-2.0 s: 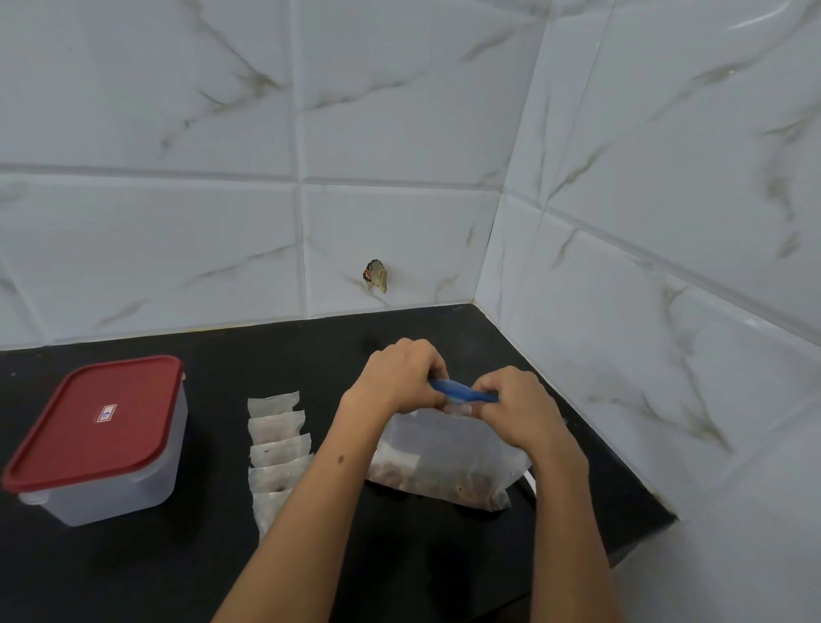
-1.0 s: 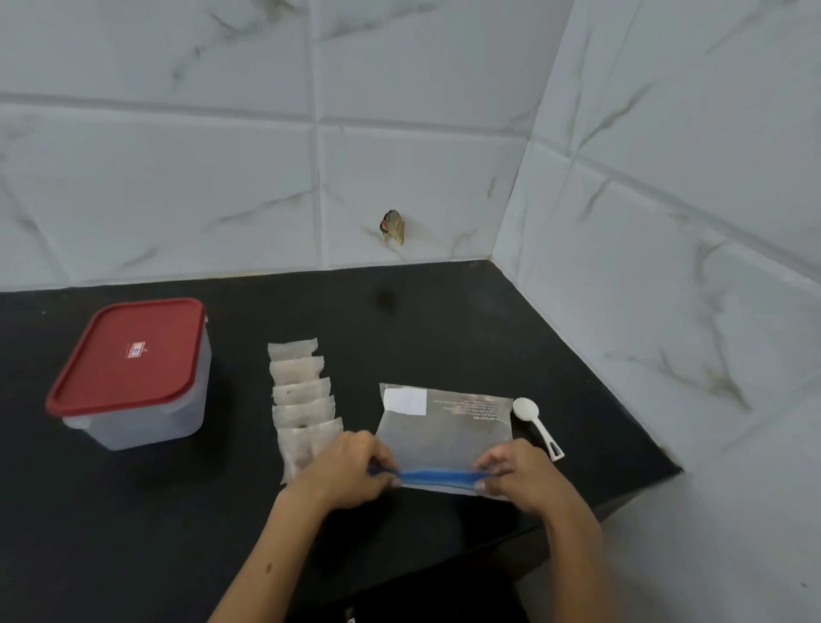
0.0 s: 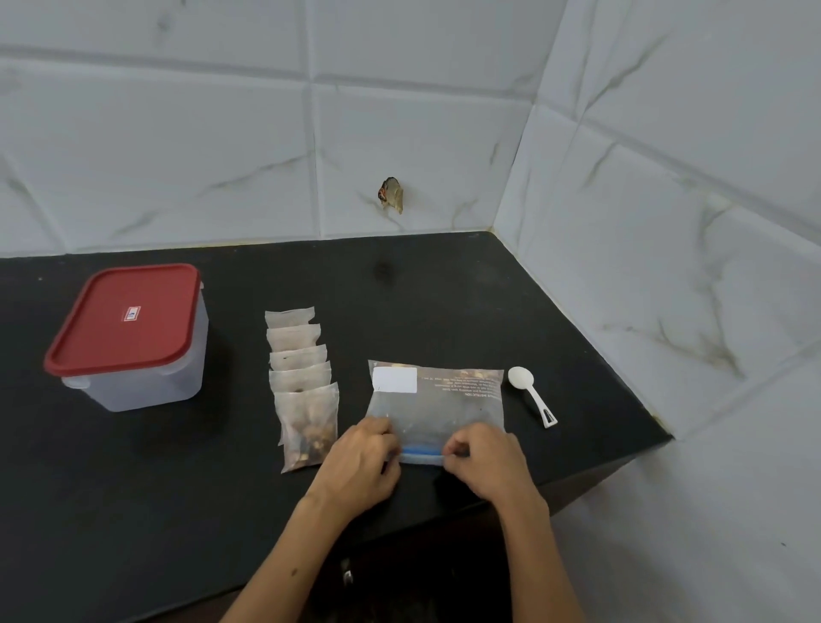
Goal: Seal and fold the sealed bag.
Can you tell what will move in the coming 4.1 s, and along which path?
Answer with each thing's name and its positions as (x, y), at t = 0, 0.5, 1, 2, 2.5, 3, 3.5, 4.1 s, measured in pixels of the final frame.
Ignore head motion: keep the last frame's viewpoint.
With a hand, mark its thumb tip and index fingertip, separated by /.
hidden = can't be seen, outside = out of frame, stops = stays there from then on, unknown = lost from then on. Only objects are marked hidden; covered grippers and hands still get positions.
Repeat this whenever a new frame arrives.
zip bag with blue seal: (435, 411) (433, 407) (434, 395) (450, 381) (437, 376) (434, 382) (437, 383) (425, 367)
left hand: (399, 452)/(398, 455) (392, 420)/(398, 409) (414, 417)/(415, 408) (420, 367)/(414, 373) (419, 341)/(409, 366) (413, 337)/(402, 364) (414, 342)/(399, 360) (399, 368)/(403, 348)
right hand: (443, 453)/(438, 450) (434, 450)/(439, 423) (455, 402)/(445, 406) (430, 375)/(444, 378) (435, 349)/(445, 374) (440, 349)/(453, 344) (432, 402)/(456, 375) (458, 368)/(456, 381)

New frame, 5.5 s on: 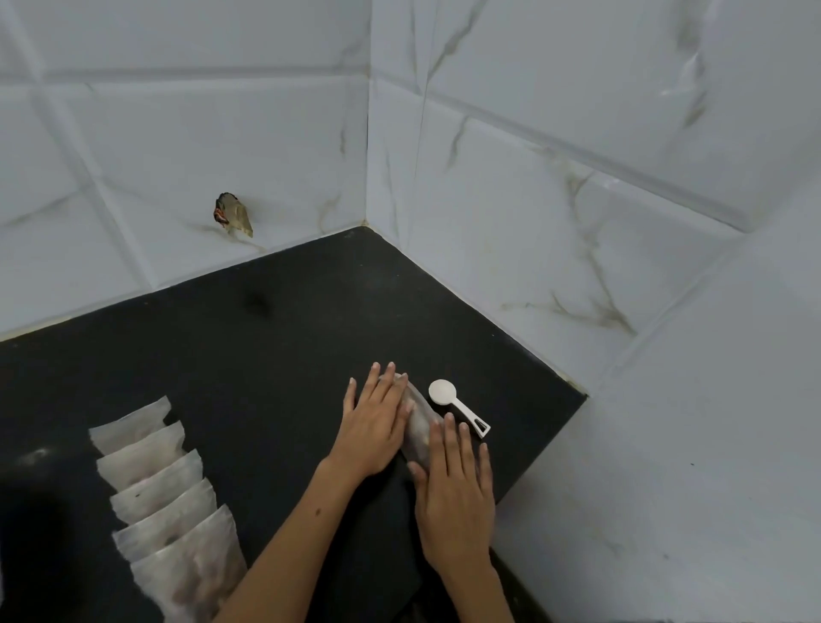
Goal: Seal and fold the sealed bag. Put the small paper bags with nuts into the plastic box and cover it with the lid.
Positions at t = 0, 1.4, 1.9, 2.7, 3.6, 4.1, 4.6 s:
zip bag with blue seal: (418, 426) (439, 411) stops
left hand: (409, 400)/(404, 367) outside outside outside outside outside (133, 575)/(174, 586)
right hand: (420, 450)/(433, 436) outside outside outside outside outside (288, 528)/(283, 503)

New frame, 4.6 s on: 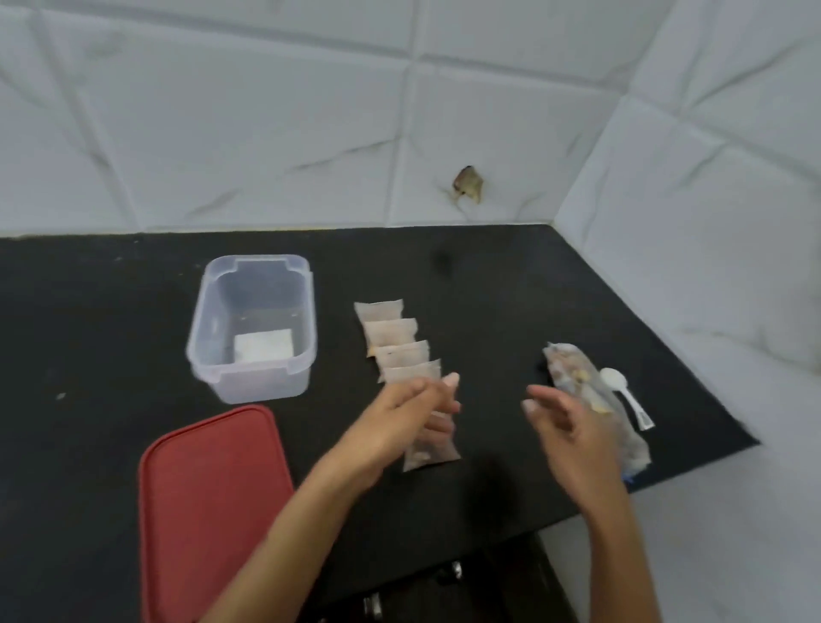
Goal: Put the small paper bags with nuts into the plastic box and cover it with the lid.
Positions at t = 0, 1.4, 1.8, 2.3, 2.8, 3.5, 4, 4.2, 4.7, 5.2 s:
zip bag with blue seal: (598, 403) (283, 300) (261, 323) (258, 325) (256, 314) (280, 338) stops
small paper bag of nuts: (431, 439) hidden hidden hidden hidden (427, 427) (424, 410) (420, 410) (322, 307) (262, 305)
small paper bag of nuts: (412, 372) (412, 372) (412, 372) (412, 372) (412, 372) (412, 372) (412, 372) (414, 369) (323, 294) (263, 296)
left hand: (454, 379)/(461, 401) (260, 276)/(268, 282) (234, 322)/(246, 331) (246, 335)/(265, 324) (261, 359)/(253, 351) (425, 411)/(399, 414) (423, 402)/(409, 409) (413, 400)/(407, 410) (303, 293)/(283, 306) (253, 233)/(268, 283)
right hand: (527, 404)/(524, 387) (296, 272)/(286, 279) (271, 307)/(275, 307) (271, 333)/(269, 324) (266, 329)/(276, 326) (440, 416)/(462, 420) (432, 405)/(437, 412) (429, 403)/(434, 411) (337, 300)/(356, 278) (256, 298)/(262, 308)

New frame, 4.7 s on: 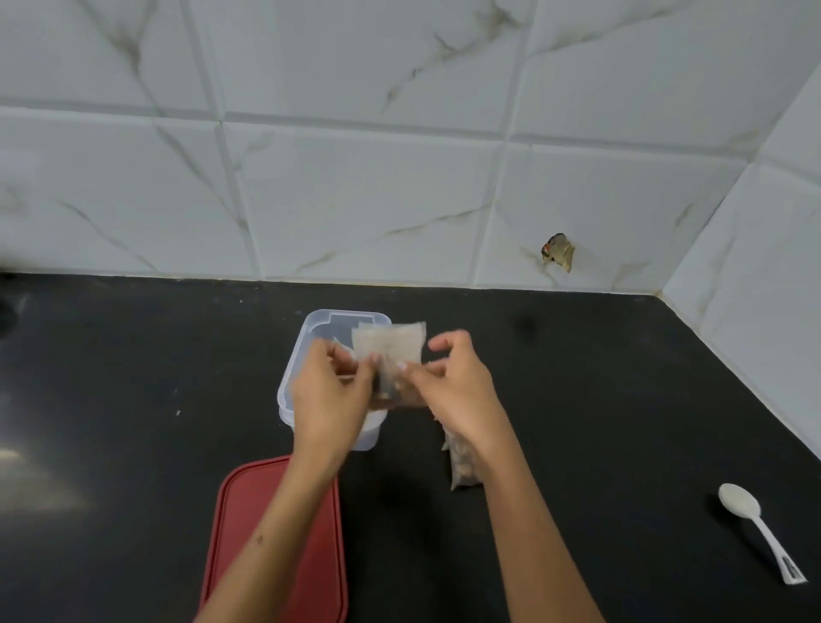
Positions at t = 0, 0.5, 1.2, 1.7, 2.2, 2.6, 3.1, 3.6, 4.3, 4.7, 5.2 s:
small paper bag of nuts: (390, 366) (341, 355) (338, 358) (338, 358) (338, 358) (338, 358) (338, 358) (338, 358) (338, 358) (338, 358) hidden
small paper bag of nuts: (393, 355) (343, 347) (346, 349) (346, 349) (346, 349) (346, 349) (346, 349) (346, 349) (346, 349) (346, 349) hidden
small paper bag of nuts: (462, 460) (462, 460) (462, 460) (475, 442) (470, 419) (449, 380) (341, 384) (338, 390) (344, 395) stops
small paper bag of nuts: (461, 398) (461, 398) (461, 398) (461, 398) (462, 396) (448, 374) (343, 378) (340, 384) (342, 383) (342, 383) hidden
small paper bag of nuts: (450, 376) (450, 376) (450, 376) (450, 376) (450, 376) (450, 376) (450, 376) (450, 376) (449, 376) (443, 351) (345, 340)
left hand: (373, 353)/(353, 364) (340, 292)/(348, 336) (438, 383)/(439, 379) (461, 445)/(447, 434) (455, 423)/(450, 413) (437, 382)/(431, 370) (327, 378)/(333, 367) (319, 391)/(329, 373) (457, 354)/(442, 376) (442, 324)/(453, 362) (329, 292)/(342, 344)
right hand: (402, 364)/(424, 344) (335, 349)/(339, 359) (479, 382)/(480, 365) (478, 446)/(487, 457) (472, 421)/(475, 431) (453, 379)/(472, 370) (353, 376)/(349, 365) (348, 384)/(347, 370) (456, 379)/(467, 378) (444, 361)/(454, 361) (362, 339)/(352, 326)

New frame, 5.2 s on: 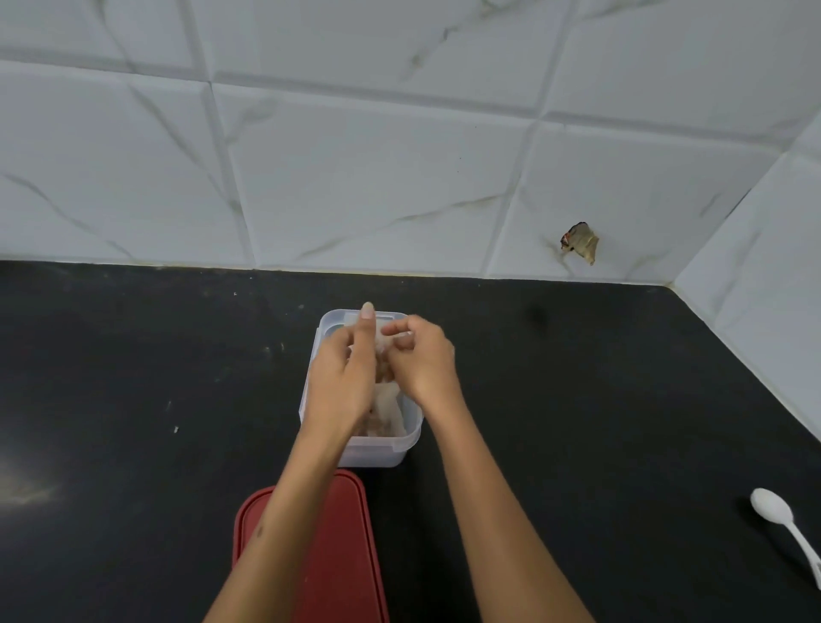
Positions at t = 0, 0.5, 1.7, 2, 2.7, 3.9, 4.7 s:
red plastic lid: (321, 555) (321, 555) outside outside (388, 379) (412, 382) (416, 384)
clear plastic box: (363, 390) (363, 390) (363, 390) (363, 390) (363, 390) (408, 449) (411, 451)
small paper bag of nuts: (380, 353) (353, 354) (358, 394) (358, 394) hidden hidden hidden
left hand: (366, 302)/(380, 361) (381, 321)/(395, 373) (228, 517)/(211, 592) (97, 560)/(219, 500) (339, 335)/(321, 326) (364, 354)/(351, 332) (388, 301)/(391, 331)
right hand: (391, 347)/(379, 333) (370, 356)/(365, 375) (297, 573)/(347, 537) (206, 540)/(218, 542) (431, 337)/(425, 343) (458, 345)/(462, 344) (437, 314)/(430, 337)

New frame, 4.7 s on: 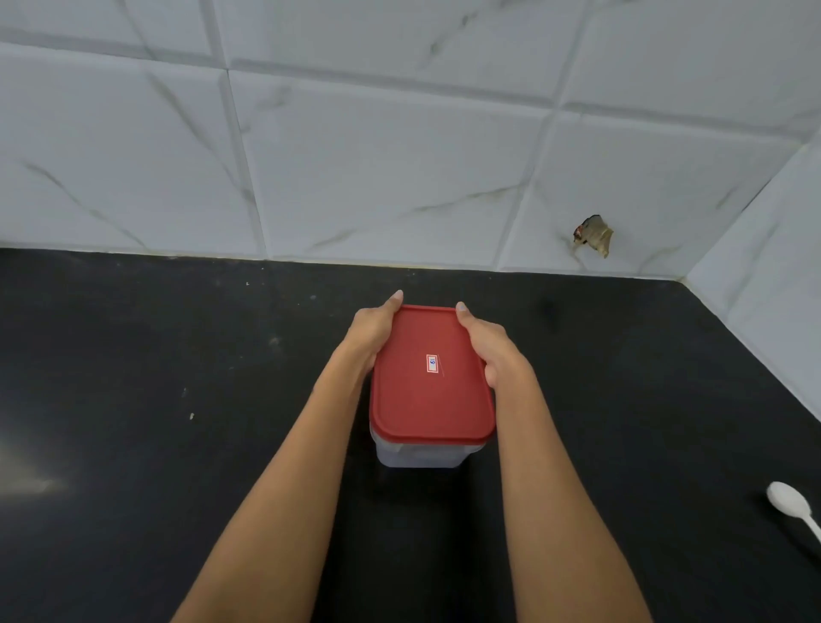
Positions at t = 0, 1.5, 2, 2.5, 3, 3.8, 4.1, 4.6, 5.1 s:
red plastic lid: (432, 372) (426, 375) (430, 372) (429, 373) (454, 385) (484, 401) stops
clear plastic box: (427, 439) (424, 445) (425, 442) (425, 442) (453, 457) (471, 464) stops
white plastic measuring spoon: (799, 510) (799, 510) (799, 510) (799, 510) (799, 510) (799, 510) (799, 510) (807, 528) (699, 456)
left hand: (404, 290)/(405, 321) (429, 354)/(400, 324) (418, 318)/(395, 293) (392, 308)/(369, 299) (411, 367)/(406, 350) (650, 394)/(612, 367) outside outside (733, 447)/(734, 460)
right hand: (453, 304)/(445, 327) (450, 354)/(479, 330) (450, 320)/(469, 300) (464, 317)/(479, 314) (504, 377)/(494, 359) (694, 409)/(677, 398) outside outside (722, 479)/(716, 463)

